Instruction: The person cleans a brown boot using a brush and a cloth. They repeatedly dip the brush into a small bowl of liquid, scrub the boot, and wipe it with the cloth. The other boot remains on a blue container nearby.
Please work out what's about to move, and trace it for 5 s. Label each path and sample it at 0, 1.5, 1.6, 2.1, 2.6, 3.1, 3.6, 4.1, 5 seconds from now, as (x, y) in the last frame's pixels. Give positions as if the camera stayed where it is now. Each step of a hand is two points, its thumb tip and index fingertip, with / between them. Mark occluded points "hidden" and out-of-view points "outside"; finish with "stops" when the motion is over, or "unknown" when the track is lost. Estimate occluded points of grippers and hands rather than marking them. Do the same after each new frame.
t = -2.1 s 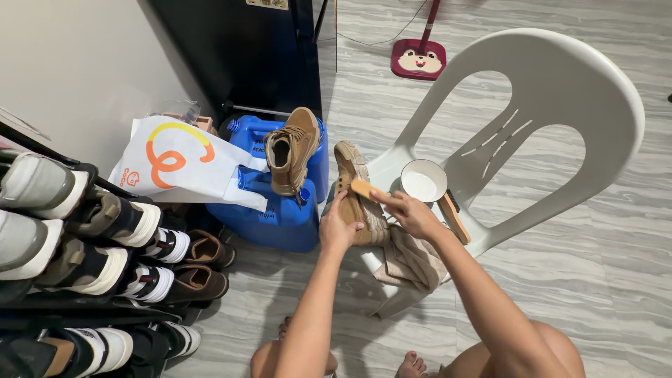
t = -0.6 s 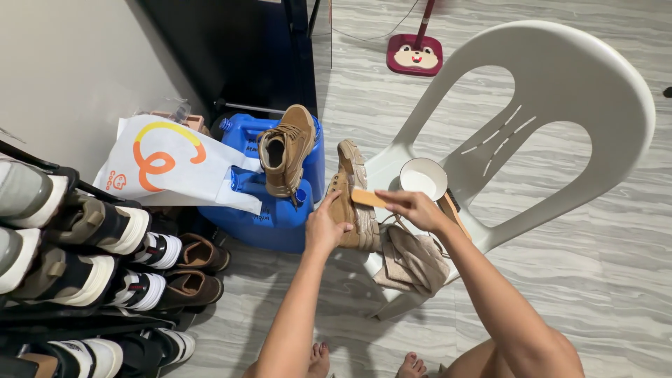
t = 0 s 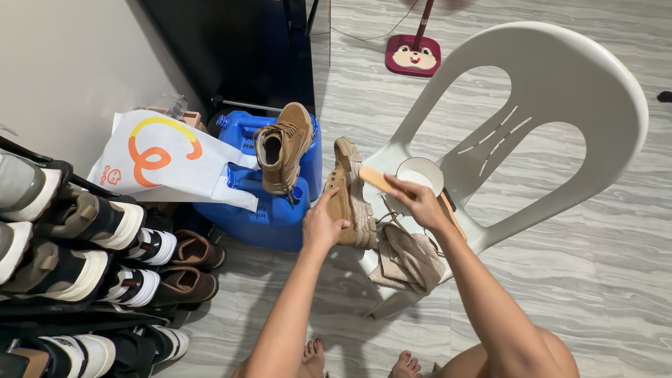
light wooden shoe brush: (382, 184) (430, 229) stops
beige cloth: (407, 260) (383, 221) (364, 217) (365, 230) (358, 222) (382, 252) (380, 226) (373, 193) (367, 192)
left hand: (349, 223)/(336, 187) (343, 215)/(335, 214) (343, 215)/(335, 214) (340, 211)/(334, 207) (339, 211)/(332, 206) (340, 209)/(332, 207) (339, 211)/(332, 208) stops
right hand: (390, 192)/(385, 175) (392, 212)/(393, 197) (362, 217)/(361, 192) (380, 233)/(367, 210) (370, 239)/(362, 214) (402, 247)/(385, 233) (370, 236)/(361, 217) (378, 183)/(371, 158) (363, 191)/(356, 166)

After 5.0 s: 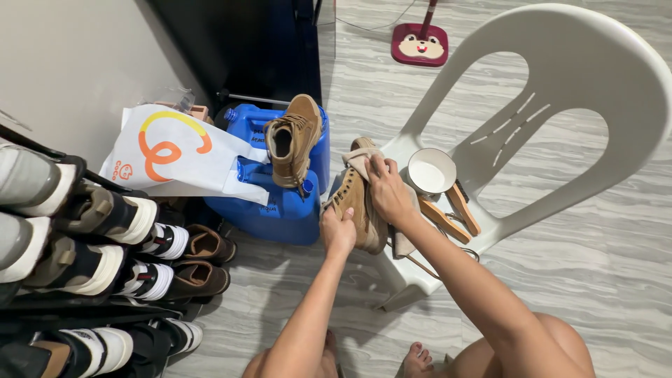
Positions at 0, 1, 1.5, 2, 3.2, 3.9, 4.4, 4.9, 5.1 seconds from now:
beige cloth: (380, 184) (383, 188) (401, 205) (383, 195) (408, 214) (420, 200) (433, 205) (417, 194) (413, 204)
left hand: (351, 209)/(343, 205) (353, 212)/(346, 209) (355, 211)/(347, 208) (353, 212)/(346, 208) (350, 212)/(342, 209) (347, 211)/(337, 207) (335, 208)/(327, 205) (341, 208)/(330, 206) (346, 206)/(336, 203)
right hand: (375, 184)/(367, 158) (389, 182)/(378, 163) (403, 167)/(403, 166) (394, 204)/(376, 184) (413, 211)/(409, 204) (388, 215)/(370, 199) (437, 192)/(425, 180) (378, 217)/(362, 201) (407, 219)/(393, 217)

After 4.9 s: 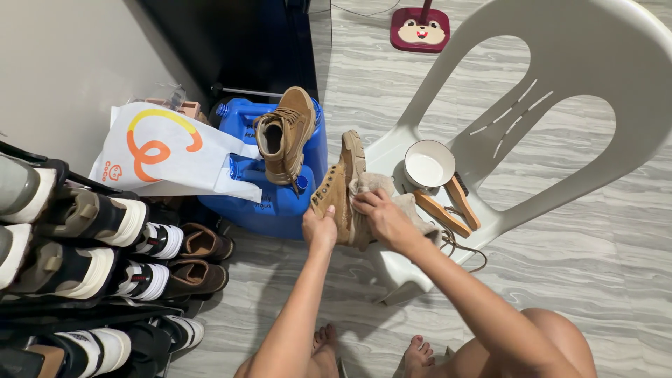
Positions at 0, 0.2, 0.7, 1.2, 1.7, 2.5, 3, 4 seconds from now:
brown boot without laces: (341, 191) (346, 188) (333, 166) (346, 168) (353, 167) (344, 176) stops
light wooden shoe brush: (441, 213) (441, 213) (441, 213) (430, 205) (448, 165) (425, 181) (394, 217) (384, 201)
beige cloth: (395, 205) (392, 214) (415, 230) (433, 246) stops
left hand: (332, 206)/(322, 203) (337, 204)/(327, 200) (329, 183)/(322, 183) (354, 190)/(342, 182) (367, 196)/(350, 203) (361, 191)/(349, 201) (359, 200)/(346, 200) (355, 205)/(343, 204)
right hand: (369, 216)/(352, 199) (399, 216)/(385, 215) (402, 258)/(399, 251) (441, 214)/(441, 208) (455, 172)/(458, 165) (435, 196)/(432, 184) (398, 222)/(401, 203) (389, 216)/(394, 198)

